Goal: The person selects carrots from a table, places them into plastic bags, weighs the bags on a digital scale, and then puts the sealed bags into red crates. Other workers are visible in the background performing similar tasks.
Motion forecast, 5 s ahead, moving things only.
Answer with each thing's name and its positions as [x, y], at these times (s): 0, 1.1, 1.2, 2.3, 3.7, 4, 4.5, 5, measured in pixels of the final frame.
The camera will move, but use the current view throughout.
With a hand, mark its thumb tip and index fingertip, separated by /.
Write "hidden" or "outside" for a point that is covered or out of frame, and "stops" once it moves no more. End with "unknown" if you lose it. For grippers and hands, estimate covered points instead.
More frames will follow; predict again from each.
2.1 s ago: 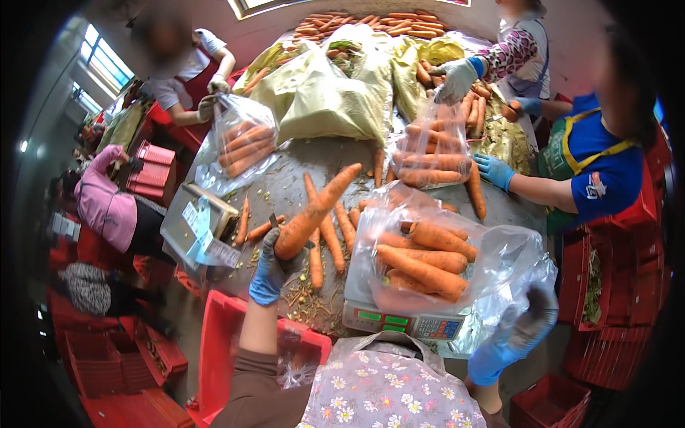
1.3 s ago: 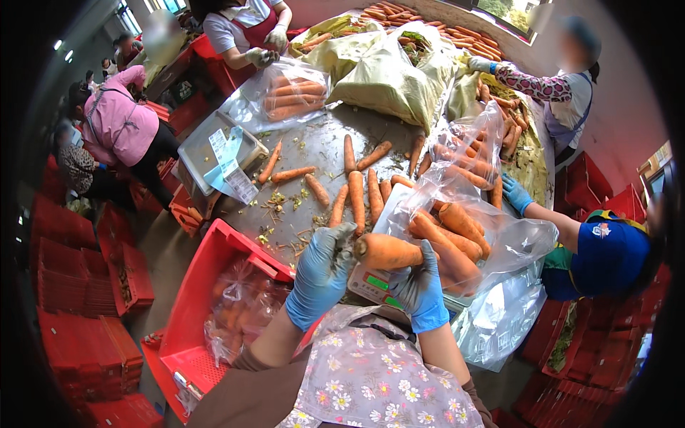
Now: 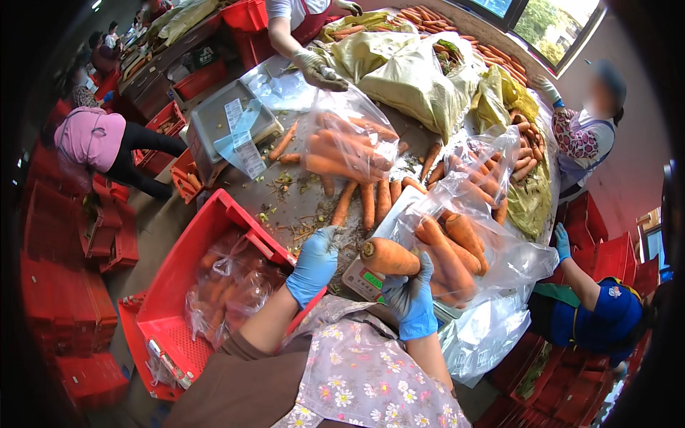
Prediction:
large carrot: [392, 258] [408, 275] [411, 277] [400, 279] [507, 260] hidden hidden hidden
clear plastic bag of carrots: [454, 246] [454, 246] [454, 246] [454, 246] [454, 246] [450, 250] [490, 243] [468, 249]
left hand: [338, 241]/[343, 228] [358, 242]/[361, 244] [360, 243]/[361, 240] [342, 250]/[341, 243] [319, 222]/[301, 208] [432, 222]/[414, 175] [476, 148]/[484, 153] [478, 223]/[495, 210]
right hand: [423, 250]/[400, 251] [408, 282]/[417, 262] [404, 283]/[415, 262] [407, 277]/[411, 267] [505, 246]/[515, 235] [528, 257]/[561, 259] [589, 290]/[590, 260] [520, 265]/[539, 232]

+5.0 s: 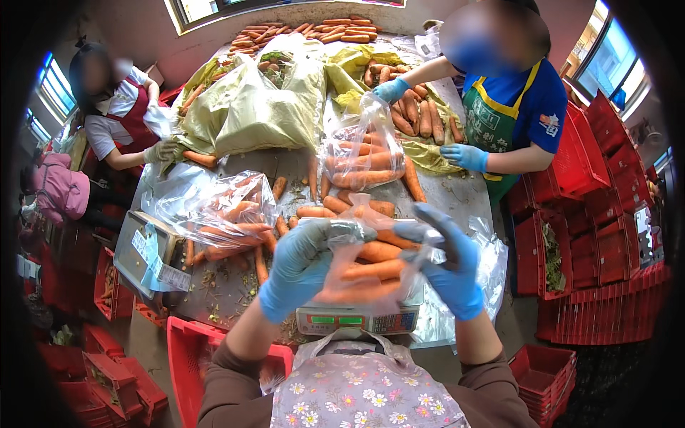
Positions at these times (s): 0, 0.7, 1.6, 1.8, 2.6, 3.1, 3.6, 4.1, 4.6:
clear plastic bag of carrots: [366, 262] [362, 260] [370, 254] [359, 254] [346, 302] [253, 394] [226, 408] [221, 399] hidden
left hand: [340, 251]/[348, 228] [322, 274]/[318, 273] [349, 296]/[345, 287] [364, 301]/[359, 298] [375, 271]/[364, 269] [235, 391]/[231, 391] [216, 421]/[215, 423] [231, 391]/[222, 392] [187, 238]/[201, 243]
right hand: [416, 258]/[419, 212] [408, 227]/[395, 213] [419, 221]/[415, 208] [402, 213]/[398, 205] [358, 282]/[347, 285] [287, 367]/[266, 346] [345, 310]/[338, 298] [349, 320]/[341, 311] [392, 305]/[385, 299]

